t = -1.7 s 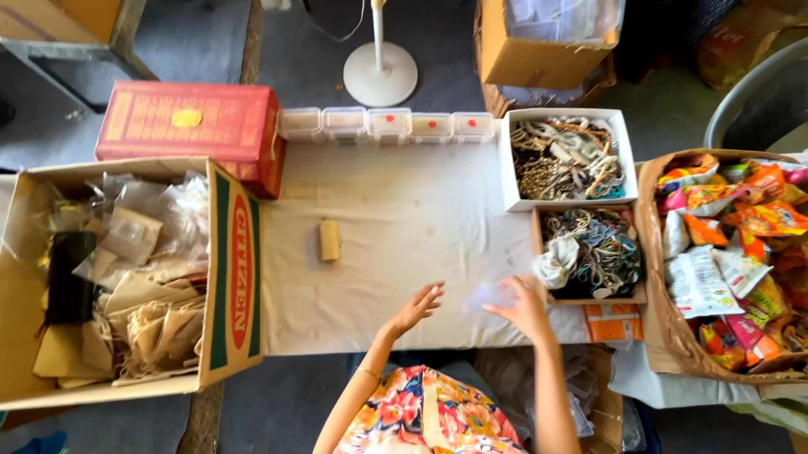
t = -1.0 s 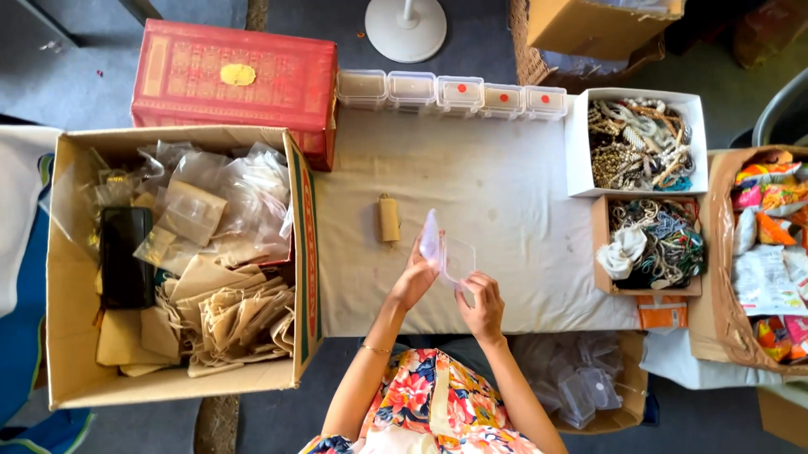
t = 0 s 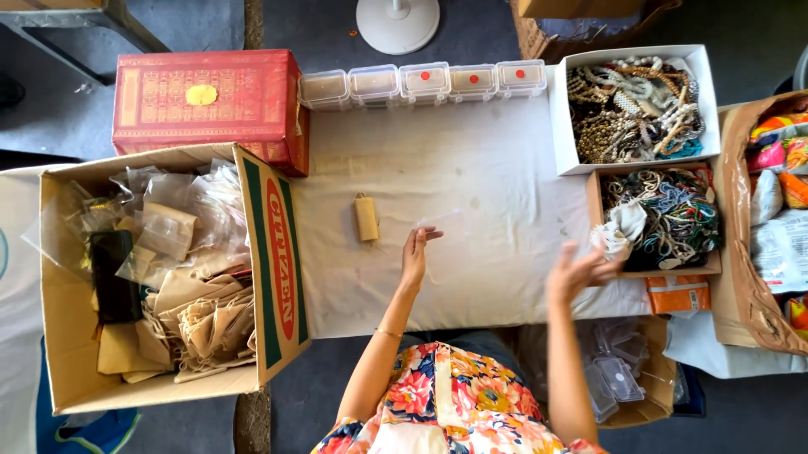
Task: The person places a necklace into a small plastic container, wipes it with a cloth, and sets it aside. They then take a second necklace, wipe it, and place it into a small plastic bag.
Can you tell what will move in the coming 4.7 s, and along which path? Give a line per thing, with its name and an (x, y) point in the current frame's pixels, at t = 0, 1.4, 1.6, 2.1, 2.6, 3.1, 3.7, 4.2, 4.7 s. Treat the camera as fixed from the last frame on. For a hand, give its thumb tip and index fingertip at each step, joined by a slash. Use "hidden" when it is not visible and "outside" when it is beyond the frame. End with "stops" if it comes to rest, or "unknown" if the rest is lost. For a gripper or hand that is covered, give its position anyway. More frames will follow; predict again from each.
small clear plastic container with hinged lid: (444, 246) (456, 235) (459, 236) (462, 232) (455, 234) (459, 233) (460, 233) (466, 236) (454, 236)
crumpled white wiping cloth: (619, 232) (466, 228) (440, 229) (450, 235) (464, 231) (468, 230) (466, 230) (448, 236) (447, 236)
left hand: (421, 228)/(434, 228) (449, 257)/(434, 221) (445, 252)/(434, 220) (452, 253)/(438, 218) stops
right hand: (573, 239)/(608, 233) (467, 236)/(466, 229) (444, 239)/(442, 229) (461, 246)/(456, 239) (445, 245)/(458, 232) (455, 247)/(465, 239) (448, 252)/(464, 232) (445, 242)/(451, 236) (456, 239)/(455, 232)

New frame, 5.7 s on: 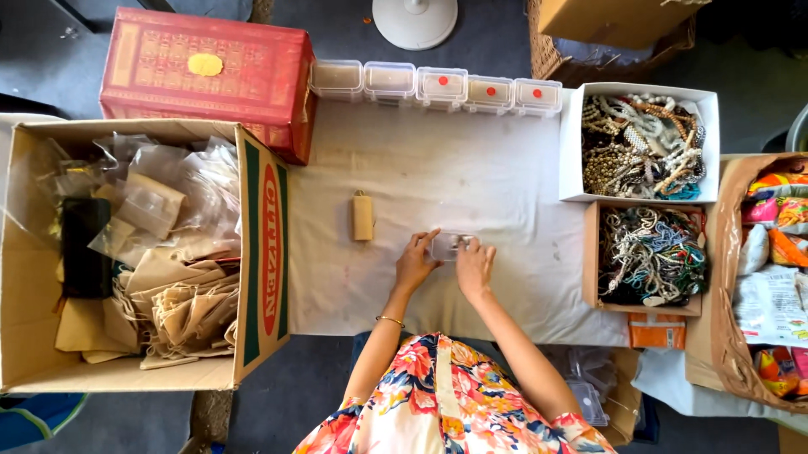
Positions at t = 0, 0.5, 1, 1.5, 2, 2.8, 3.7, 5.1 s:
small clear plastic container with hinged lid: (453, 247) (457, 247) (455, 247) (454, 246) (454, 245) (453, 244) (472, 233) (459, 249)
small folded tan pouch: (362, 218) (362, 218) (362, 218) (362, 218) (362, 218) (362, 218) (460, 238) (457, 251)
crumpled white wiping cloth: (462, 243) (439, 248) (448, 245) (465, 243) (455, 243) (528, 237) stops
left hand: (444, 265)/(438, 228) (442, 263)/(439, 230) (445, 267)/(440, 231) (446, 266)/(440, 229) (444, 266)/(439, 229) (442, 262)/(434, 227) (444, 248)/(447, 233) (440, 269)/(441, 247)
right hand: (463, 253)/(458, 237) (445, 257)/(442, 243) (455, 248)/(457, 236) (468, 251)/(464, 248) (442, 264)/(448, 246) (482, 249)/(492, 234) (467, 252)/(483, 223) (475, 242)/(487, 233)

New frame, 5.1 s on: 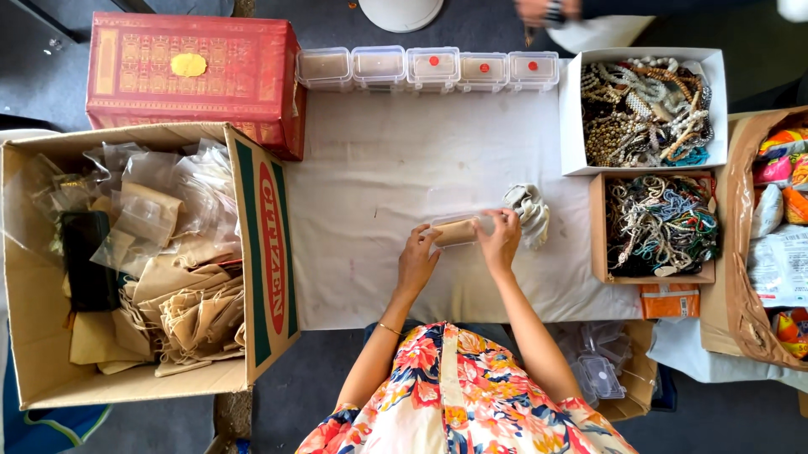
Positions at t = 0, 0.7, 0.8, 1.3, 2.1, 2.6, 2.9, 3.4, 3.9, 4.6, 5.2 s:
crumpled white wiping cloth: (529, 212) (529, 212) (529, 212) (529, 212) (529, 212) (529, 212) (529, 212) (529, 212) (529, 212) (476, 212) (469, 222)
left hand: (440, 252)/(439, 229) (423, 230)/(418, 219) (424, 228)/(418, 219) (432, 230)/(428, 223) (435, 237)/(426, 225) (438, 241)/(430, 223) (443, 241)/(440, 223) (446, 246)/(447, 221) (445, 243)/(448, 222) (448, 244)/(436, 203) (446, 242)/(436, 206)
right hand: (473, 222)/(484, 211) (481, 222)/(476, 211) (484, 222)/(477, 212) (471, 226)/(480, 220) (488, 231)/(486, 221) (479, 235)/(483, 220) (479, 232)/(479, 219) (479, 231)/(478, 221) (480, 230)/(479, 221) (466, 237)/(464, 224) (475, 227)/(478, 208)

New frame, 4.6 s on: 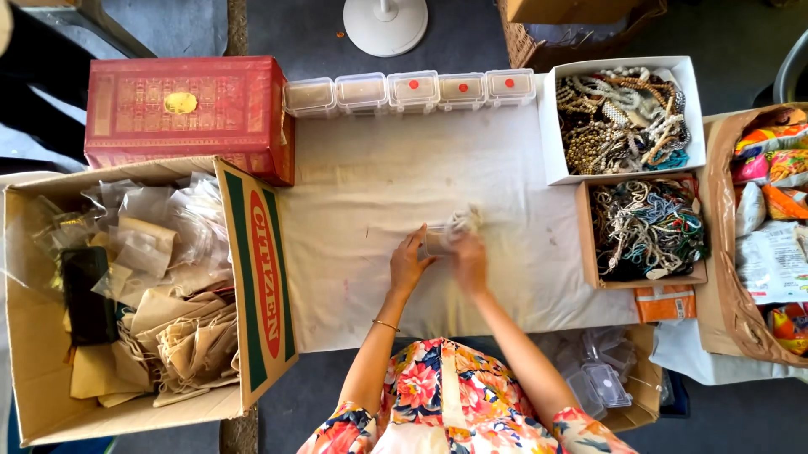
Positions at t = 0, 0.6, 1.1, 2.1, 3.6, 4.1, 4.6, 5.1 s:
crumpled white wiping cloth: (462, 227) (456, 237) (454, 243) (457, 244) (443, 242) (440, 245) (452, 248) (446, 240)
right hand: (454, 252)/(451, 240) (462, 242)/(463, 224) (454, 256)/(452, 242) (465, 259)/(446, 246) (436, 255)/(425, 239) (442, 256)/(430, 241) (451, 263)/(439, 249) (437, 252)/(428, 239)

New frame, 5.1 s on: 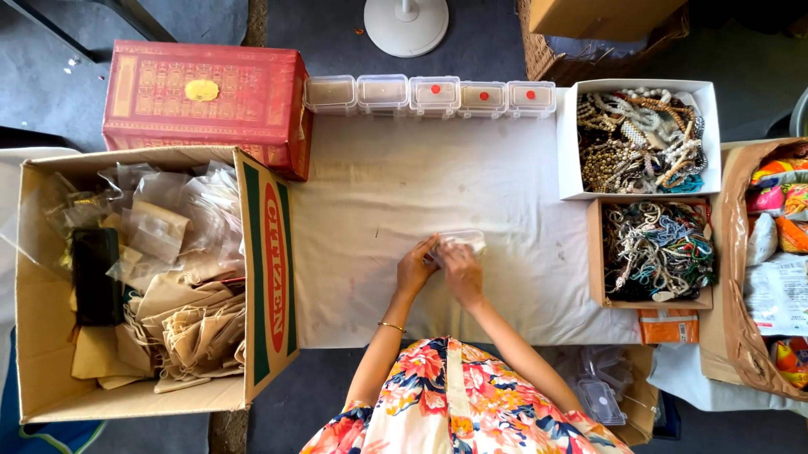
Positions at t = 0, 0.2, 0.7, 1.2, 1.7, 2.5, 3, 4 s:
small clear plastic container with hinged lid: (460, 246) (461, 247) (460, 250) (457, 247) (456, 248) (458, 248) (458, 253) (484, 156)
small folded tan pouch: hidden hidden hidden hidden hidden hidden (458, 254) (489, 158)
crumpled white wiping cloth: (460, 248) (471, 253) (461, 256) (460, 249) (461, 254) (469, 245) (515, 250) (513, 249)
left hand: (442, 267)/(436, 234) (443, 270)/(438, 234) (443, 269)/(437, 235) (441, 268)/(436, 236) (442, 267)/(435, 235) (443, 270)/(435, 236) (443, 272)/(434, 238) (479, 176)/(486, 152)
right hand: (450, 260)/(441, 246) (456, 272)/(455, 255) (459, 270)/(447, 254) (450, 264)/(437, 245) (453, 267)/(441, 252) (459, 254)/(451, 243) (511, 262)/(506, 246) (507, 259)/(510, 246)

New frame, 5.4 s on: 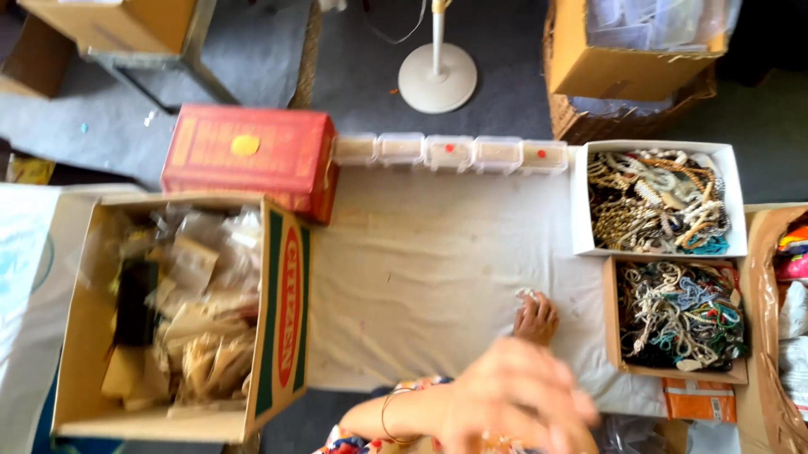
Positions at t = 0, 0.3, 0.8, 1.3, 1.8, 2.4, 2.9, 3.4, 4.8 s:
crumpled white wiping cloth: (526, 296) (523, 295) (527, 294) (450, 305) (414, 290) (408, 282) (409, 270) (401, 261) (401, 261)
left hand: (490, 452)/(556, 429) outside outside outside outside (363, 375)/(352, 358) (409, 300)/(401, 265) (415, 306)/(383, 260) (418, 305)/(388, 255)
right hand: (523, 304)/(524, 292) (522, 301)/(524, 290) (529, 300)/(526, 288) (456, 305)/(458, 293) (424, 293)/(425, 281) (420, 306)/(427, 287) (542, 341)/(543, 332) (601, 293)/(599, 285) (623, 298)/(648, 281)

